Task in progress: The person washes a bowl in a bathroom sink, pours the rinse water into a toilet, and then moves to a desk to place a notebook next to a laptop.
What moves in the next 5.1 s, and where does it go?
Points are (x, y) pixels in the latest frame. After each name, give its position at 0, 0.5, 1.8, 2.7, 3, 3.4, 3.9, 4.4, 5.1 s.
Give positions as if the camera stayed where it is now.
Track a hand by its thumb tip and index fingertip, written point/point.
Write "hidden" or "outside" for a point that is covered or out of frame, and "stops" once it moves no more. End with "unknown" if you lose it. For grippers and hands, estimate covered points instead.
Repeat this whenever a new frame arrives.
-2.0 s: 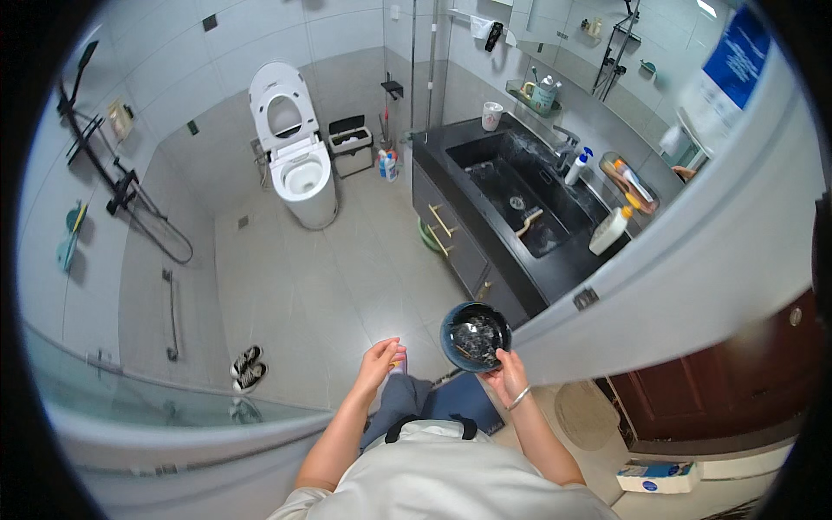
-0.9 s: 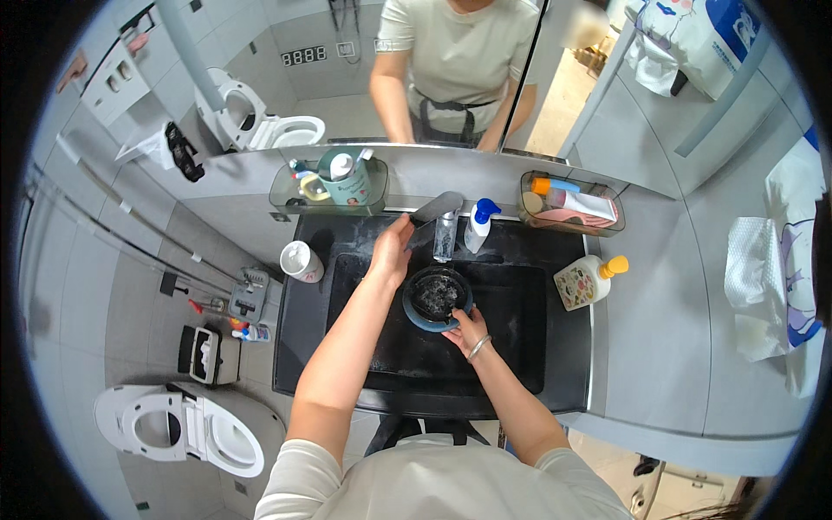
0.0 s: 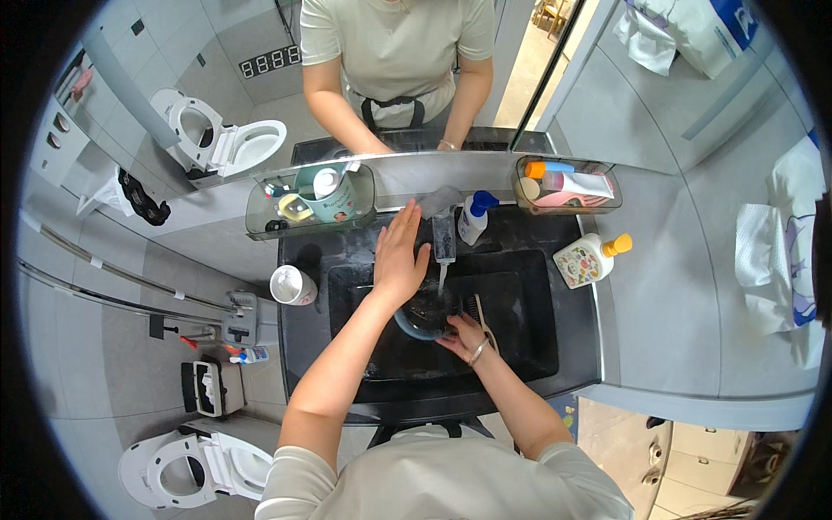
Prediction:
small toothpick: hidden (433, 323) hidden hidden hidden hidden hidden hidden (408, 310)
left hand: (424, 245)/(418, 207) (421, 247)/(418, 208) (418, 252)/(423, 217) (422, 304)/(419, 288) (416, 314)/(410, 296) (415, 311)/(410, 301) (404, 309)/(407, 299) (406, 322)/(406, 314) (405, 335)/(410, 317)
right hand: (450, 317)/(449, 311) (457, 325)/(461, 313) (455, 316)/(458, 305) (448, 330)/(455, 316) (447, 331)/(456, 318) (440, 335)/(452, 322) (443, 330)/(453, 318) (445, 330)/(454, 319) (440, 334)/(446, 322)

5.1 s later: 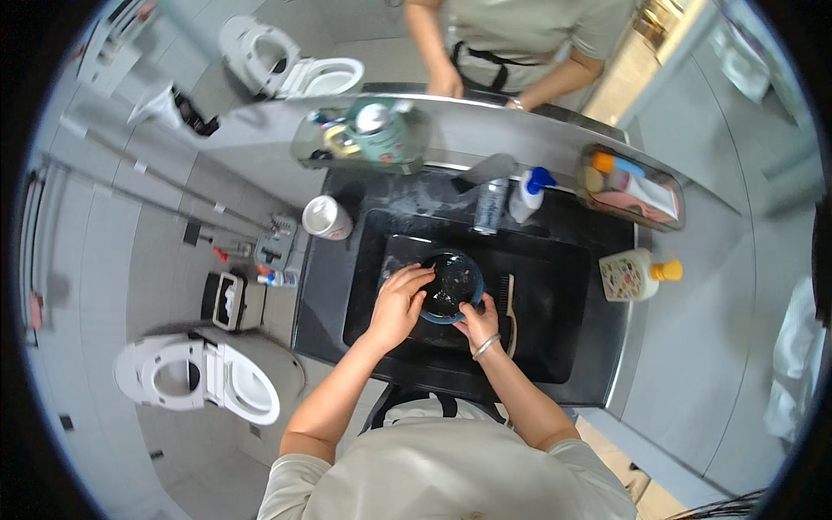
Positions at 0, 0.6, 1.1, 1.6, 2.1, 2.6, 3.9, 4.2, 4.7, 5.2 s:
dark blue bowl: (449, 286) (302, 312) (237, 314) (240, 297) (237, 328) (245, 387) (216, 399) (217, 397) (317, 425) (444, 392)
small toothpick: (433, 269) (228, 325) (207, 340) hidden hidden hidden hidden hidden hidden hidden
left hand: (423, 294)/(433, 277) (234, 333)/(226, 326) (211, 344)/(208, 342) (220, 308)/(226, 317) (216, 349)/(222, 347) (238, 402)/(240, 399) (208, 417)/(217, 411) (199, 406)/(208, 397) (279, 415)/(292, 399) (374, 363)/(387, 350)
right hand: (462, 304)/(473, 293) (316, 323)/(326, 307) (241, 318)/(251, 302) (239, 295)/(249, 283) (234, 321)/(241, 311) (245, 374)/(252, 377) (222, 390)/(215, 379) (229, 398)/(226, 376) (332, 442)/(354, 426) (447, 422)/(471, 407)

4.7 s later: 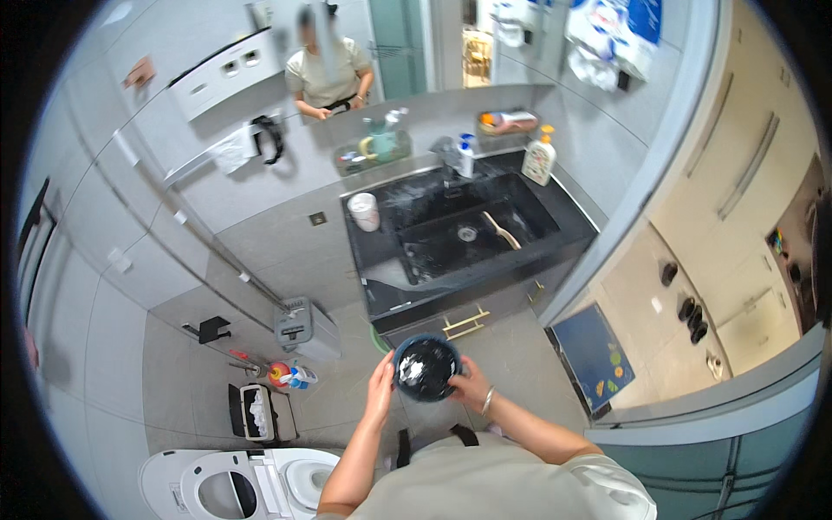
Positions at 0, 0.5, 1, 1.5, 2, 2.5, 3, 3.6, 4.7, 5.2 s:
dark blue bowl: (426, 367) (498, 277) (482, 232) (461, 223) (453, 216) (463, 217) (452, 218) (452, 221) (459, 222) (467, 217)
left hand: (389, 363)/(392, 353) (445, 245)/(446, 245) (432, 158)/(433, 162) (425, 209)/(427, 206) (437, 210)/(428, 208) (456, 200)/(454, 192) (442, 211)/(426, 209) (447, 226)/(426, 216) (463, 223)/(458, 232) (452, 218)/(437, 210)
right hand: (449, 381)/(456, 356) (516, 290)/(522, 282) (497, 236)/(502, 231) (478, 222)/(481, 218) (470, 219)/(469, 219) (474, 222)/(473, 219) (470, 224)/(469, 218) (466, 222)/(469, 218) (475, 227)/(476, 221) (483, 225)/(484, 221)

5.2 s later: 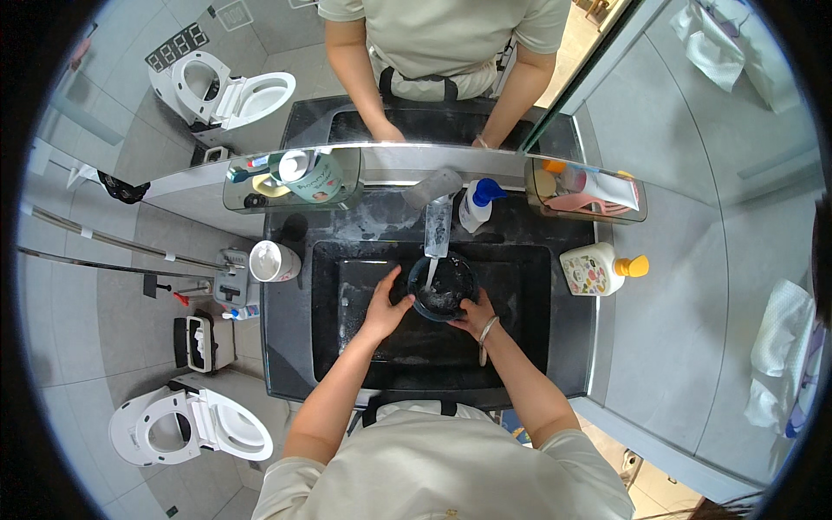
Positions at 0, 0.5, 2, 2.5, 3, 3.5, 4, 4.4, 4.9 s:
dark blue bowl: (442, 286) (430, 291) (430, 289) (435, 289) (405, 327) (288, 419) (239, 455) (240, 444) (238, 442)
left hand: (411, 298)/(398, 268) (414, 240)/(416, 196) (412, 249)/(409, 199) (394, 263)/(395, 221) (378, 349)/(363, 325) (284, 441)/(261, 427) (243, 471)/(232, 469) (240, 456)/(240, 457) (231, 452)/(232, 450)
right hand: (460, 304)/(472, 284) (451, 302)/(461, 285) (445, 301)/(454, 286) (455, 304)/(463, 286) (435, 335)/(434, 305) (314, 416)/(294, 385) (246, 443)/(229, 428) (241, 430)/(232, 426) (243, 433)/(246, 442)

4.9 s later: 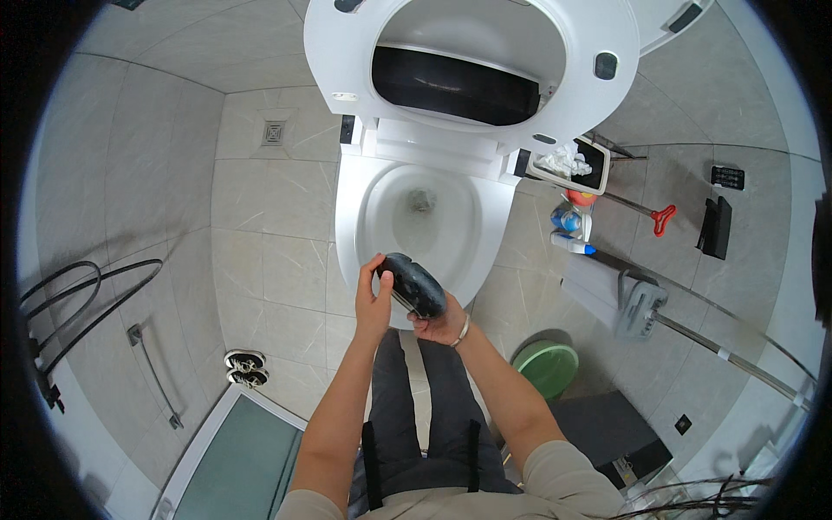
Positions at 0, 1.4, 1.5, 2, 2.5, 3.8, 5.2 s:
dark blue bowl: (412, 285) (396, 271) (394, 266) (386, 258) (358, 290) outside (579, 511)
left hand: (388, 272)/(383, 258) (336, 118)/(338, 114) (341, 109)/(344, 104) (325, 170)/(325, 161) (326, 288)/(325, 258) outside outside/(587, 516)
right hand: (431, 289)/(412, 299) (411, 292)/(423, 260) (408, 288)/(423, 257) (397, 284)/(418, 253) (374, 321)/(402, 291) outside (573, 519)/(576, 510)

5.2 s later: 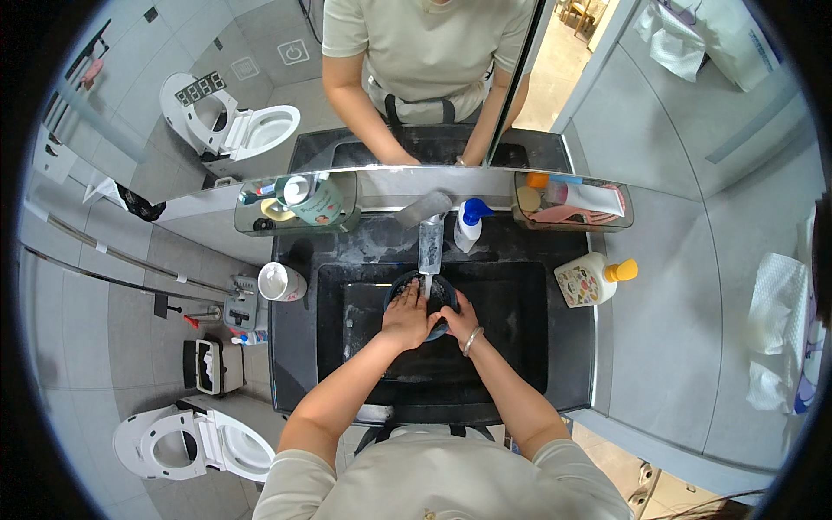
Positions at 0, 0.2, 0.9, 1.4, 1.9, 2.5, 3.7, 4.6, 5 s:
dark blue bowl: (421, 305) (424, 306) (428, 311) (424, 318) (428, 306) (424, 311) (422, 312) (434, 318) (431, 323)
left hand: (433, 309)/(425, 288) (442, 323)/(441, 301) (420, 343)/(424, 300) (416, 349)/(420, 306) (414, 335)/(414, 328) (409, 281)/(420, 269) (390, 251)/(391, 220) (401, 256)/(406, 217) (384, 301)/(367, 270)
right hand: (440, 308)/(447, 290) (443, 308)/(450, 290) (445, 308)/(450, 286) (446, 311)/(449, 292) (447, 307)/(452, 286) (440, 308)/(448, 294) (440, 300)/(447, 291) (451, 312)/(458, 302) (447, 315)/(453, 302)

